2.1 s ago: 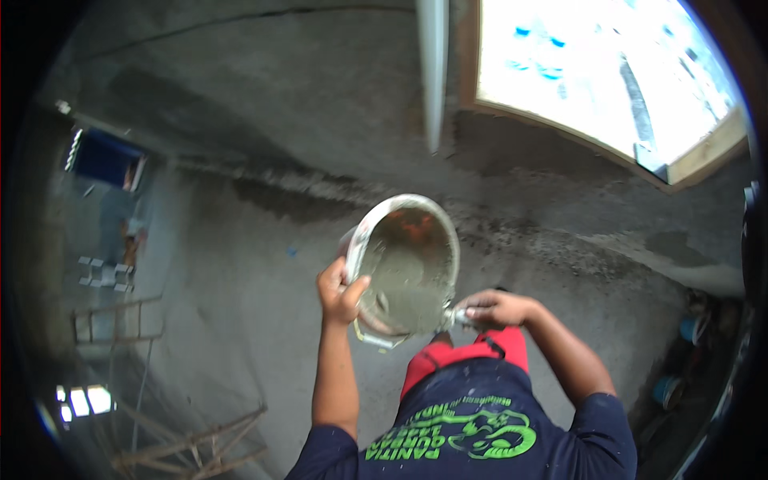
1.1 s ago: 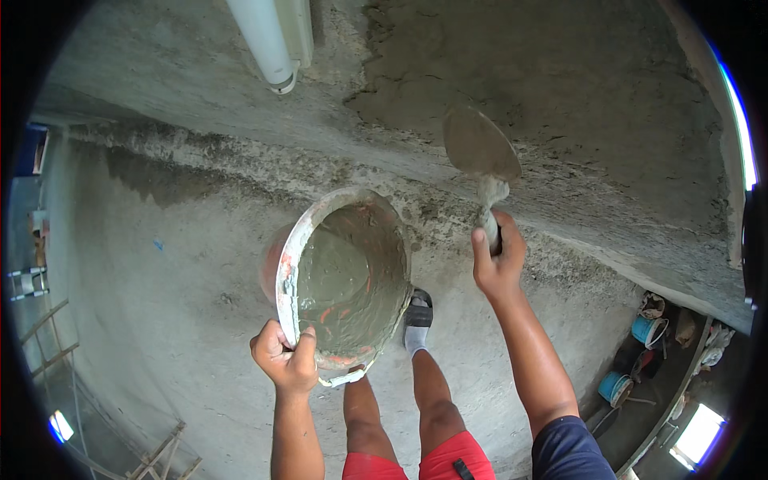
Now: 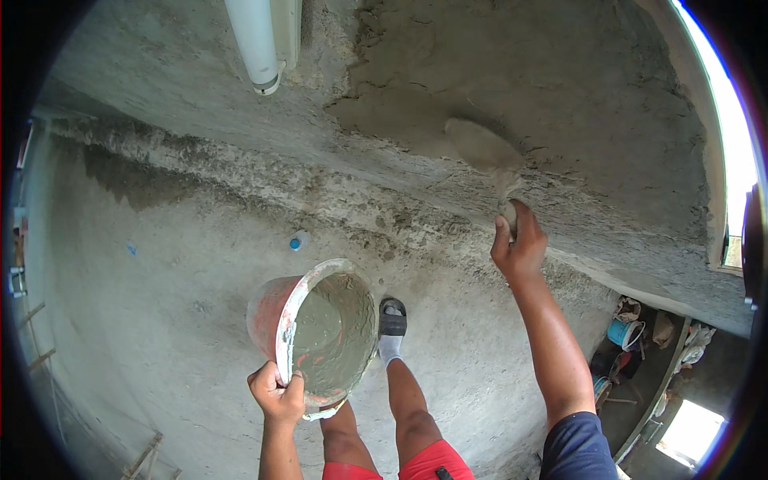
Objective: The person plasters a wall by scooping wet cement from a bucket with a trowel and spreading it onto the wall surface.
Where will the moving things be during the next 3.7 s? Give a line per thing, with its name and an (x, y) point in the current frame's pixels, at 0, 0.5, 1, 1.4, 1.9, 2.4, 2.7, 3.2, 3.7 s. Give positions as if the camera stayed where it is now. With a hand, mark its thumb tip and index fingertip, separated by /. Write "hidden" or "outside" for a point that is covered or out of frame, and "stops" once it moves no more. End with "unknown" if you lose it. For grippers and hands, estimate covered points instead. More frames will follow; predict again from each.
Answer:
orange cement-stained bucket: (318, 334) (320, 339) (327, 342) (330, 342) (329, 344) (326, 345) (321, 350) (332, 309) (328, 315)
cement trowel: (492, 160) (519, 171) (507, 170) (525, 171) (463, 165) (526, 178) (444, 270) (339, 299) (346, 348)
left hand: (293, 374)/(280, 387) (297, 378)/(283, 393) (304, 382)/(289, 395) (308, 381)/(293, 395) (308, 382)/(295, 395) (306, 385)/(294, 397) (300, 386)/(295, 385) (290, 376)/(271, 388) (297, 382)/(277, 394)
right hand: (498, 217)/(512, 200) (513, 227)/(524, 211) (510, 226)/(524, 210) (515, 228)/(528, 213) (480, 217)/(493, 199) (523, 226)/(534, 214) (463, 322)/(472, 301) (384, 320)/(391, 312) (392, 345)/(396, 339)

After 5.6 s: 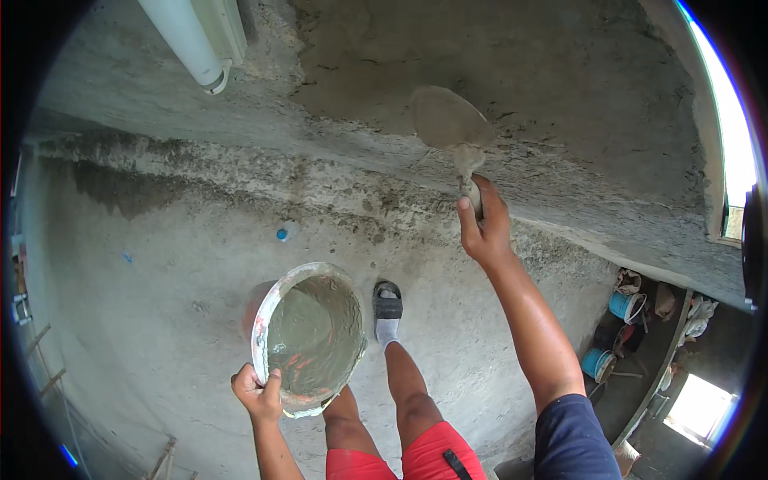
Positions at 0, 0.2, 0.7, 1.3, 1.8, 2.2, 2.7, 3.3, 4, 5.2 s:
orange cement-stained bucket: (307, 336) (307, 330) (304, 337) (308, 337) (302, 324) (293, 309) (290, 313) (284, 284) (312, 305) (311, 320)
cement trowel: (456, 134) (475, 124) (468, 109) (510, 129) (405, 294) (328, 291) (330, 315) (380, 294) (473, 159) (480, 125)
left hand: (275, 372)/(261, 388) (278, 370)/(264, 385) (278, 373)/(265, 388) (286, 376)/(272, 390) (283, 367)/(264, 384) (270, 363)/(252, 380) (279, 360)/(263, 377) (259, 338)/(241, 357) (282, 349)/(266, 361) (290, 361)/(276, 372)
right hand: (461, 200)/(469, 177) (474, 182)/(483, 166) (473, 183)/(485, 165) (503, 189)/(513, 174) (440, 326)/(445, 306) (374, 318)/(373, 296) (379, 328)/(369, 306) (410, 343)/(410, 337) (473, 218)/(480, 201) (497, 187)/(501, 169)

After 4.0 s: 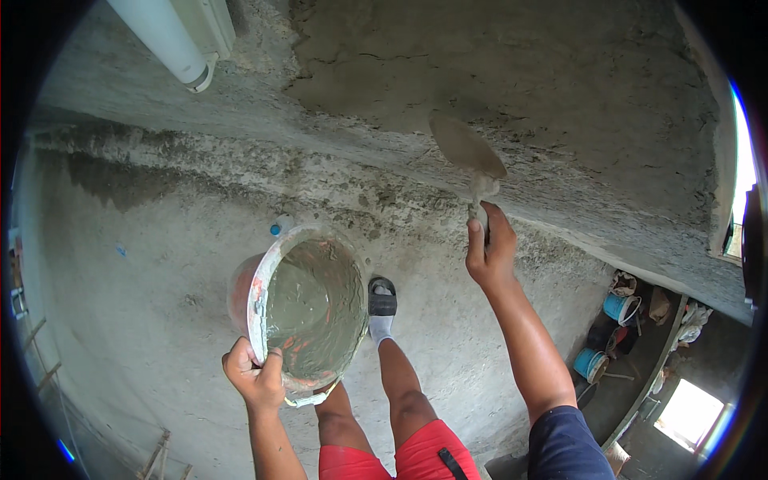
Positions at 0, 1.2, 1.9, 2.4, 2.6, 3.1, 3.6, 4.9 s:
orange cement-stained bucket: (302, 310) (302, 323) (301, 329) (297, 359) (301, 389) (261, 460) outside outside
cement trowel: (473, 161) (481, 125) (456, 159) (455, 155) (481, 232) (487, 254) (496, 286) outside
left hand: (272, 354)/(257, 367) (281, 365)/(267, 376) (280, 373)/(267, 384) (271, 401)/(259, 414) (267, 424)/(257, 439) outside outside unknown
right hand: (470, 223)/(477, 205) (496, 190)/(501, 173) (478, 200)/(484, 187) (471, 192)/(481, 184) (485, 260)/(492, 263) (476, 388)/(479, 382) (500, 336)/(509, 319) (418, 473)/(414, 465)

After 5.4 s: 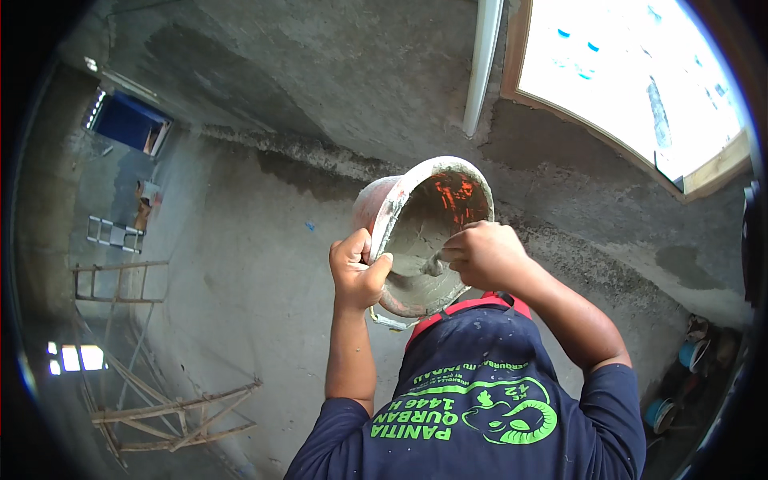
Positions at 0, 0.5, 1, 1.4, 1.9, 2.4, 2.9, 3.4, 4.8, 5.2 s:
orange cement-stained bucket: (425, 234) (449, 235) (447, 246) (434, 252) (425, 263) (425, 264) (426, 264) (420, 266) (374, 339) (364, 332)
cement trowel: (420, 259) (494, 252) (491, 231) (490, 165) (512, 178) (498, 159) (520, 164) (496, 156) (516, 158) (544, 196)
left hand: (384, 258)/(361, 267) (424, 264)/(410, 275) (431, 264)/(421, 271) (418, 274)/(409, 278) (407, 285)/(399, 288) (407, 286)/(397, 289) (407, 285)/(398, 289) (399, 289)/(390, 294) (356, 369)/(347, 377) (344, 365)/(336, 375)
right hand: (465, 264)/(461, 257) (530, 278)/(526, 281) (507, 253)/(510, 238) (500, 199)/(504, 185) (514, 205)/(520, 193) (508, 192)/(514, 180) (520, 200)/(526, 188) (511, 190)/(518, 176) (541, 187)/(541, 173) (549, 214)/(555, 204)

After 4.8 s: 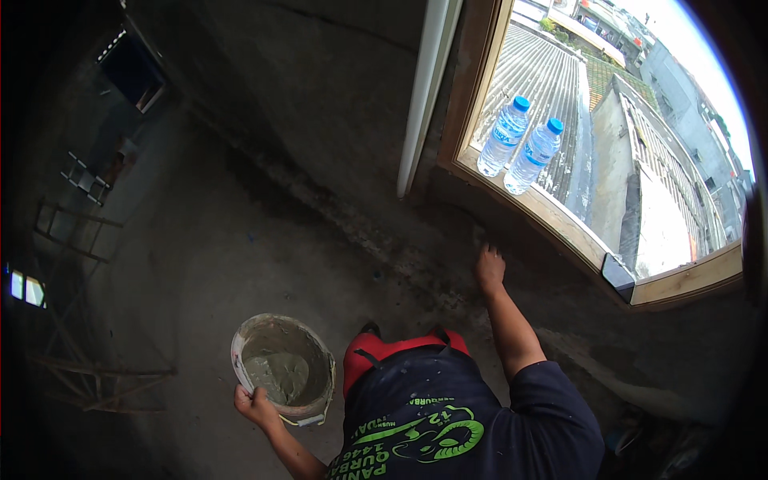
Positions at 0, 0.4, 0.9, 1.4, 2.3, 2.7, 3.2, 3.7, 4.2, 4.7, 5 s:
orange cement-stained bucket: (283, 367) (274, 359) (311, 293) (357, 274) (339, 290) (336, 294) (340, 300) (323, 299) (308, 304) (340, 324) (350, 314)
cement trowel: (466, 228) (482, 271) (448, 248) (362, 289) (331, 274) (323, 291) (318, 304) (334, 343) (406, 312) (428, 270) (434, 233)
left hand: (262, 390)/(253, 395) (251, 384)/(242, 391) (276, 329)/(262, 343) (305, 303)/(281, 319) (277, 317)/(252, 327) (273, 322)/(247, 332) (276, 331)/(250, 339) (276, 310)/(254, 318) (282, 312)/(265, 324) (319, 333)/(307, 337) (331, 328)/(320, 330)
right hand: (483, 261)/(487, 247) (482, 289)/(491, 280) (467, 293)/(472, 275) (405, 296)/(410, 284) (367, 300)/(373, 288) (370, 314)/(372, 309) (357, 309)/(366, 304) (382, 328)/(402, 342) (420, 356)/(415, 344) (414, 297)/(426, 288) (426, 266)/(434, 255)

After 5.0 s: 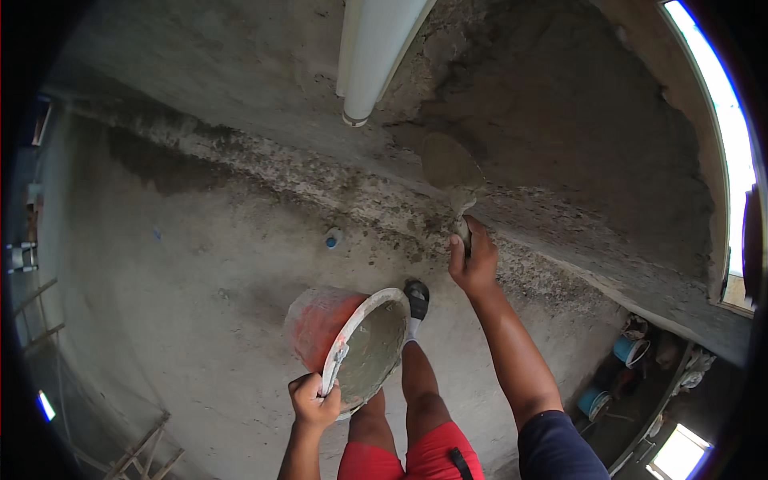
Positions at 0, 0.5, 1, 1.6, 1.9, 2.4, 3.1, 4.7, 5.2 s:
orange cement-stained bucket: (350, 347) (339, 352) (341, 350) (341, 353) (345, 355) (342, 406) outside (335, 363) (329, 374)
cement trowel: (455, 178) (478, 191) (448, 172) (489, 178) (456, 201) (457, 362) outside (470, 242) (496, 190)
left hand: (333, 381)/(321, 395) (323, 383)/(314, 392) (324, 384)/(313, 395) (324, 387)/(316, 395) (325, 387)/(316, 398) (305, 433)/(292, 448) outside (297, 411)/(284, 425) (300, 412)/(290, 420)
right hand: (453, 238)/(465, 218) (472, 232)/(485, 217) (457, 223)/(470, 206) (474, 232)/(490, 215) (466, 252)/(476, 237) (481, 397)/(487, 379) outside/(449, 461) (472, 316)/(486, 288) (493, 236)/(508, 216)

